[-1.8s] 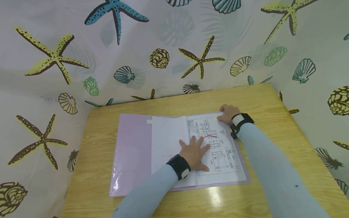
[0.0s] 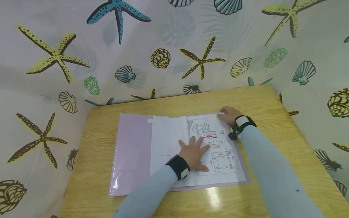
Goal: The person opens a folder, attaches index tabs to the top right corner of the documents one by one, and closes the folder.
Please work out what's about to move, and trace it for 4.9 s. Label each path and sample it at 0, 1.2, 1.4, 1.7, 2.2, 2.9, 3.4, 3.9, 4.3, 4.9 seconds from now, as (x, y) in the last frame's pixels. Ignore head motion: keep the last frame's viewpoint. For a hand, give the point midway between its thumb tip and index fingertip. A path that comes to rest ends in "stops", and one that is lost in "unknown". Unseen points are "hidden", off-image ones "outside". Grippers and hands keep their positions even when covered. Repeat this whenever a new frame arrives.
technical drawing page with red mark: (216, 150) (216, 150) (216, 150) (216, 150) (216, 150) (214, 149) (211, 148) (209, 147) (216, 147) (211, 145)
left hand: (209, 155) (200, 153) (178, 156) (143, 163) (142, 159) (140, 159) stops
right hand: (218, 113) (224, 127) (225, 147) (227, 156) (219, 146) (219, 147) (217, 147) (214, 145) (231, 134) (217, 141)

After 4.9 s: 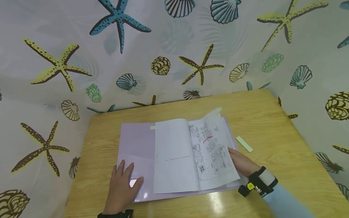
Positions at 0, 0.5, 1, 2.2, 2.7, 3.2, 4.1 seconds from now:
technical drawing page with red mark: (213, 150) (179, 150) (171, 155) (172, 156) (176, 154) stops
left hand: (140, 168) (140, 168) (140, 169) (141, 169) (141, 169) (142, 167) (182, 161)
right hand: (218, 145) (193, 147) (185, 155) (185, 160) (185, 160) (186, 158) (238, 139)

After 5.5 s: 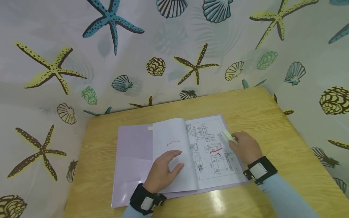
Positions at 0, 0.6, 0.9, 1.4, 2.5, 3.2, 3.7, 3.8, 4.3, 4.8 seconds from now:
pale green index tab pad: (230, 137) (199, 146) (190, 152) (187, 147) (186, 145) (189, 146) (191, 147) (191, 147) (192, 147) (207, 142)
left hand: (183, 155) (188, 147) (191, 148) (186, 146) (187, 145) (186, 144) (181, 143) (180, 143) (179, 143) (176, 144)
right hand: (229, 137) (201, 146) (192, 151) (189, 144) (189, 146) (191, 147) (191, 149) (192, 149) (194, 149) (210, 144)

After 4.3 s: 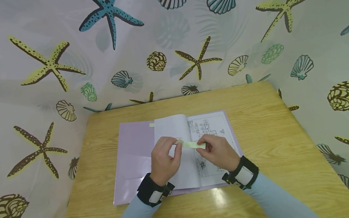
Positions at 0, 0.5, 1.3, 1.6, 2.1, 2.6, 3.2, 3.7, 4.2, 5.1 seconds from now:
pale green index tab pad: (195, 145) (210, 140) (244, 135) (245, 135) (244, 139) stops
pale green index tab: (180, 142) (179, 144) (175, 146) (176, 146) (176, 147) (176, 148) (182, 150) (189, 152) (189, 156) (188, 157)
left hand: (181, 141) (178, 142) (175, 144) (176, 144) (176, 145) (176, 146) (182, 149) (189, 151) (190, 154) (192, 155)
right hand: (197, 146) (213, 141) (246, 136) (246, 136) (245, 141) (243, 139) (222, 142) (198, 148) (189, 155) (196, 156)

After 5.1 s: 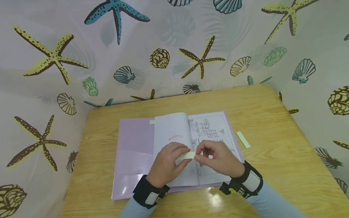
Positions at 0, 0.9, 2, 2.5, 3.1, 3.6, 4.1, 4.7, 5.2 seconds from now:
pale green index tab: (188, 155) (197, 150) (222, 116) stops
left hand: (192, 153) (194, 149) (207, 159) (208, 166) (208, 166) unknown
right hand: (196, 154) (193, 147) (222, 115) (220, 114) (217, 115) stops

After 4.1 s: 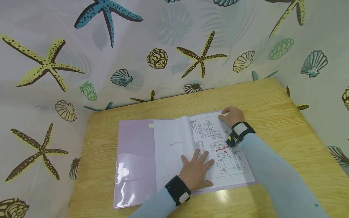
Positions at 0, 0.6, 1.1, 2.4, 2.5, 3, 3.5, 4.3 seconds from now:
right hand: (220, 115) (220, 114) (220, 114) (220, 115) (220, 115) (220, 115) (219, 114) (236, 107)

